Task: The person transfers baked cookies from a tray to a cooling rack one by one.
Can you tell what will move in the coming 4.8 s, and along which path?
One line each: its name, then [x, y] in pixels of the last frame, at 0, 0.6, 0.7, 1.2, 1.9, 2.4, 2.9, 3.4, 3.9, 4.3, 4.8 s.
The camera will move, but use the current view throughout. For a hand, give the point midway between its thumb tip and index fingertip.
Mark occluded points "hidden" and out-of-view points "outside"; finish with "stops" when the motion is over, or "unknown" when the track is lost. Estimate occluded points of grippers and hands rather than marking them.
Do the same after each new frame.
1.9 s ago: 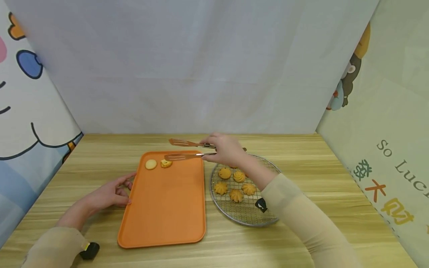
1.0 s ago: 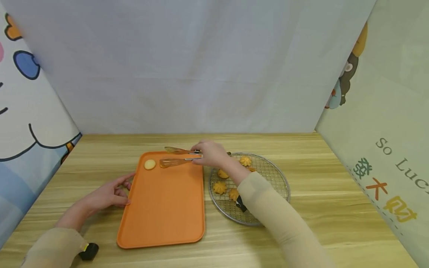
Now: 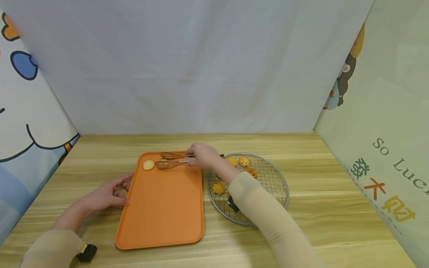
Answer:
metal tongs: [186, 159] [187, 159] [187, 159] [188, 158] [192, 154] [195, 148] [200, 142] [211, 138] [230, 137] [249, 141] [271, 149]
ring-shaped swirl cookie: [163, 163] [163, 163] [163, 163] [164, 161] [166, 157] [166, 151] [168, 145] [178, 140] [195, 137] [213, 140] [236, 146]
right hand: [184, 159] [184, 159] [185, 159] [186, 159] [190, 154] [192, 149] [198, 144] [210, 140] [229, 139] [247, 143] [269, 151]

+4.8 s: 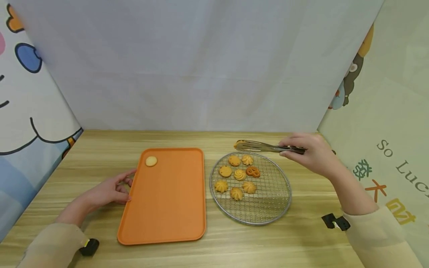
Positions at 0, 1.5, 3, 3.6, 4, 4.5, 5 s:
metal tongs: [276, 148] [295, 177] [293, 183] [292, 183] [291, 181] [288, 173] [277, 163]
ring-shaped swirl cookie: [241, 144] [268, 174] [266, 186] stops
right hand: [274, 150] [292, 177] [288, 182] [288, 182] [287, 179] [283, 172] [273, 163]

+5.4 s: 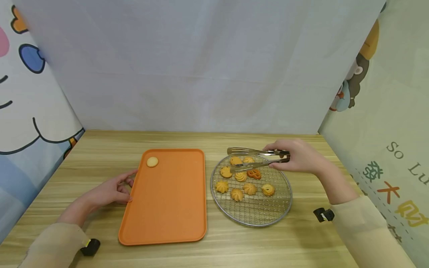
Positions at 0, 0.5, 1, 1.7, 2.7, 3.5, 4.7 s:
metal tongs: [265, 158] [244, 149] [219, 150] [192, 152] [180, 158] [173, 159] [178, 160]
right hand: [261, 158] [240, 151] [217, 149] [191, 153] [181, 158] [174, 159] [178, 159]

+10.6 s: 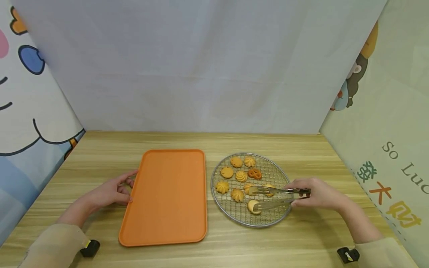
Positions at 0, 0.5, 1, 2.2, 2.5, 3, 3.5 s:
metal tongs: [287, 196] [291, 179] [293, 164] [293, 151] [290, 152] stops
right hand: [280, 193] [283, 178] [286, 164] [288, 152] [286, 154] stops

